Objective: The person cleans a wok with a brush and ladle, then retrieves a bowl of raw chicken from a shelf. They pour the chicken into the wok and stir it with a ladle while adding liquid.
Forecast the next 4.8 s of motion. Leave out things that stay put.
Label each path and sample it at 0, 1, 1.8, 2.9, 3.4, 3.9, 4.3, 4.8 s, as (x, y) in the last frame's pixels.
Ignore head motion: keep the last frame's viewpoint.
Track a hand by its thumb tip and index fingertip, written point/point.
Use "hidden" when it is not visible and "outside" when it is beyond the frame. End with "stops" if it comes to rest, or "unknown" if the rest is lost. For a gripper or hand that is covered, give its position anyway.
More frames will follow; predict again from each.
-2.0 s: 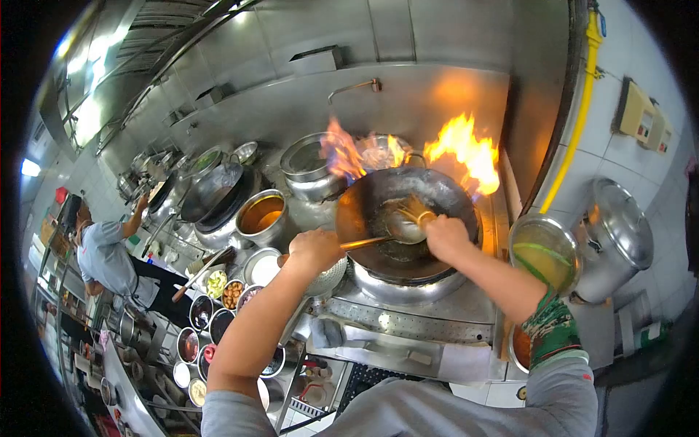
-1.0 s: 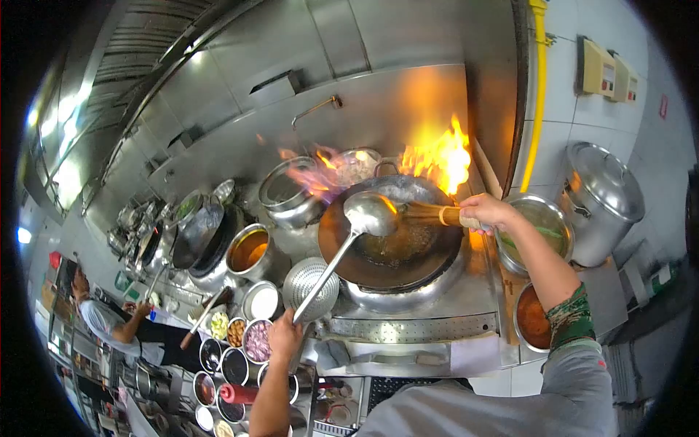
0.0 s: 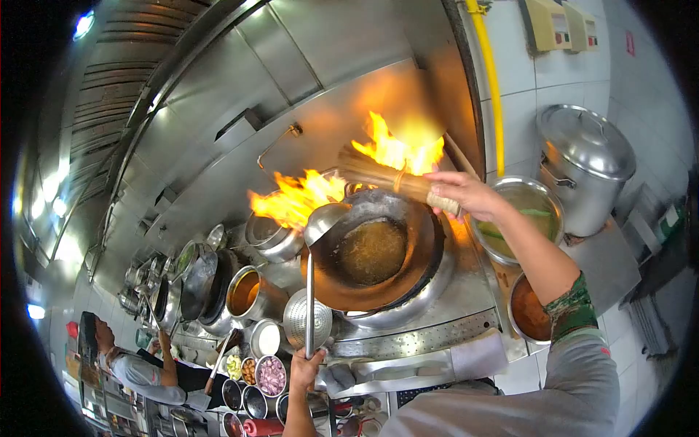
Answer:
long steel ladle with wooden grip: (310, 282) (433, 264) (473, 214) hidden hidden hidden (497, 213) (497, 213)
bamboo wok brush: (395, 181) (512, 180) (375, 258) hidden hidden hidden (355, 276) (363, 232)
left hand: (325, 351)/(323, 357) (442, 324)/(440, 307) (489, 363)/(491, 336) unknown
right hand: (434, 188)/(426, 180) (554, 209)/(545, 188) (390, 257)/(391, 247) unknown

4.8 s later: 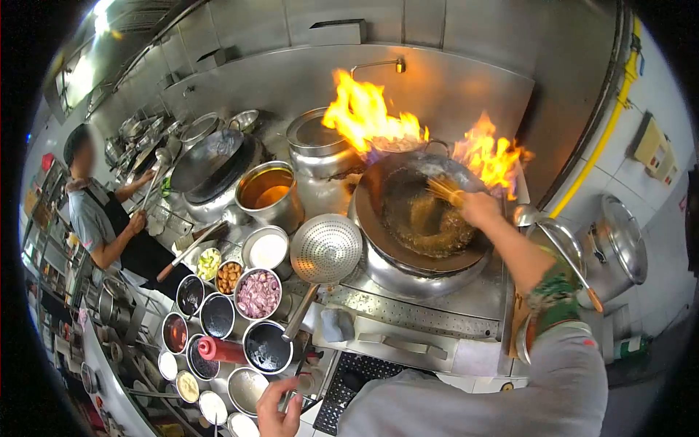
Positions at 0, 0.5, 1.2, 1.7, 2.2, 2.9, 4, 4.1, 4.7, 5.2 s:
bamboo wok brush: (448, 193) (429, 206) (468, 202) (451, 214) (440, 186) (460, 219) (492, 205) (473, 193) (433, 227) (496, 234)
left hand: (297, 396)/(295, 387) (304, 397)/(303, 386) (302, 391)/(299, 381) (291, 399)/(288, 391) (287, 393)/(282, 386) (289, 389)/(285, 382) (310, 380)/(309, 372) (326, 368)/(325, 359) (349, 328)/(330, 312) (348, 319)/(328, 318)
right hand: (465, 215)/(463, 205) (454, 221)/(451, 204) (489, 220)/(483, 208) (473, 215)/(466, 207) (461, 206)/(457, 192) (487, 223)/(483, 218) (509, 223)/(502, 214) (493, 212)/(488, 209) (461, 238)/(451, 220) (525, 230)/(514, 212)

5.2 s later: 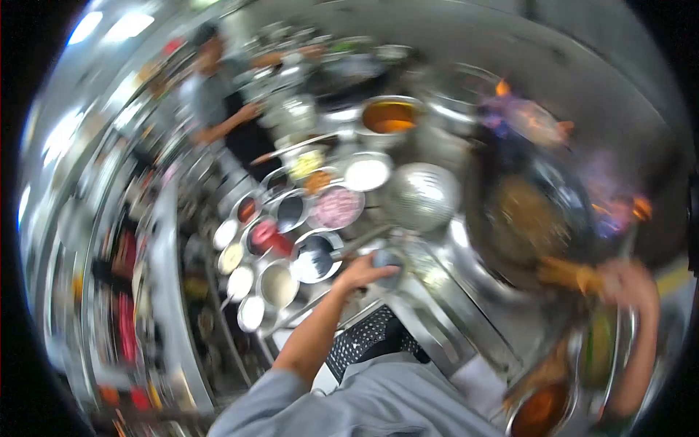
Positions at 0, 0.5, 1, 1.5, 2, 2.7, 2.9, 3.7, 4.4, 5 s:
black iron wok: (535, 213) (535, 213) (535, 213) (528, 212) (508, 206) (453, 83) (460, 65) (488, 64) (514, 224) (523, 210)
long steel ladle with wooden grip: (614, 344) (614, 344) (614, 344) (614, 344) (614, 344) (614, 344) (614, 344) (614, 344) (618, 334) (629, 268)
bamboo wok brush: (573, 276) (575, 219) (538, 201) (557, 273) (552, 343) (517, 348) stops
blue-grey cloth: (387, 268) (374, 275) (476, 274) (474, 268) (442, 261) (440, 119) (453, 92) (467, 83) (451, 277) (473, 262)
left hand: (395, 270)/(382, 260) (364, 258)/(383, 261) (475, 236)/(480, 250) (481, 251)/(488, 256) (446, 244)/(455, 245) (441, 108)/(442, 110) (451, 79)/(438, 80) (465, 67)/(459, 69) (456, 261)/(462, 258) (482, 243)/(480, 246)
right hand: (601, 292)/(602, 266) (591, 241)/(589, 221) (550, 226)/(559, 212) (549, 319)/(572, 301) (520, 393)/(544, 384) (492, 385)/(504, 382) (489, 382)/(502, 383) (482, 371)/(502, 367) (600, 408)/(617, 394) (601, 340)/(619, 323)

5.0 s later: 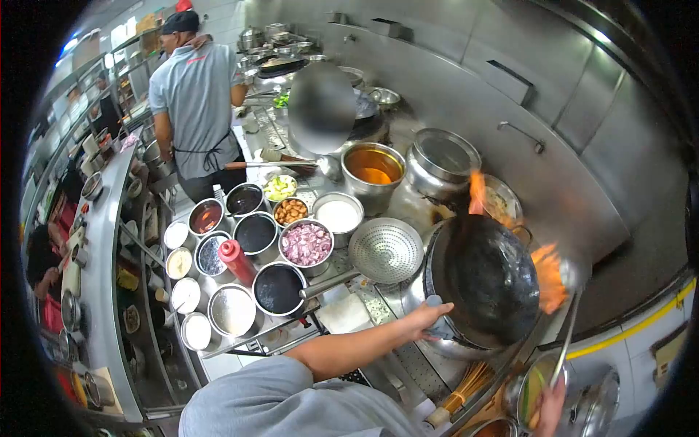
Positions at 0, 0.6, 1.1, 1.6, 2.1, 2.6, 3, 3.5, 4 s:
black iron wok: (484, 281) (480, 276) (480, 276) (480, 276) (490, 286) (491, 289) (515, 264) (513, 225) (472, 279)
long steel ladle with wooden grip: (568, 333) (469, 181) (526, 204) (546, 285) (549, 370) (548, 398) (541, 399) (547, 395) (536, 358)
blue-grey cloth: (440, 320) (350, 310) (349, 304) (346, 317) stops
left hand: (452, 306)/(445, 307) (361, 318)/(346, 303) (359, 313)/(342, 294) unknown
right hand: (545, 385)/(559, 373) (462, 192)/(463, 188) (516, 200)/(513, 199) unknown

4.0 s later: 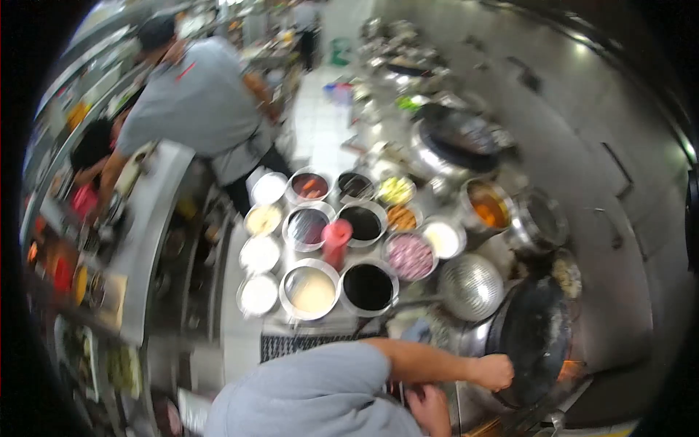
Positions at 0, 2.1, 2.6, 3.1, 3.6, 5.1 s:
left hand: (495, 391)/(498, 382) outside outside unknown
right hand: (408, 397)/(414, 384) outside outside unknown

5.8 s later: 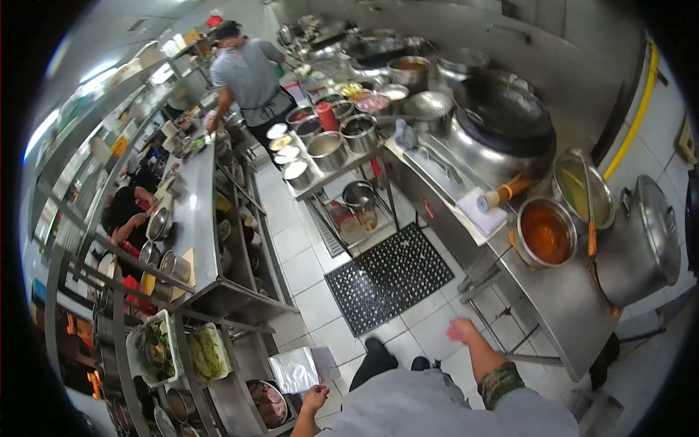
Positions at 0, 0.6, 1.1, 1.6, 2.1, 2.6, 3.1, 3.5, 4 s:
long steel ladle with wooden grip: (590, 199) (590, 199) (590, 199) (590, 199) (590, 199) (590, 199) (594, 176) (489, 51) (466, 44)
left hand: (327, 389)/(325, 391) (296, 318)/(294, 323) (301, 295)/(297, 300) (315, 270)/(312, 276) (312, 304)/(308, 311) (344, 231)/(341, 234) (399, 133)/(398, 132) (387, 131)/(384, 129) (368, 125)/(368, 124)
right hand: (449, 321)/(449, 322) (435, 228)/(436, 236) (437, 216)/(434, 218) (437, 214)/(434, 217) (433, 210)/(430, 210) (497, 158)/(503, 154) (595, 204)/(601, 202) (488, 54)/(489, 54) (471, 32)/(472, 33)

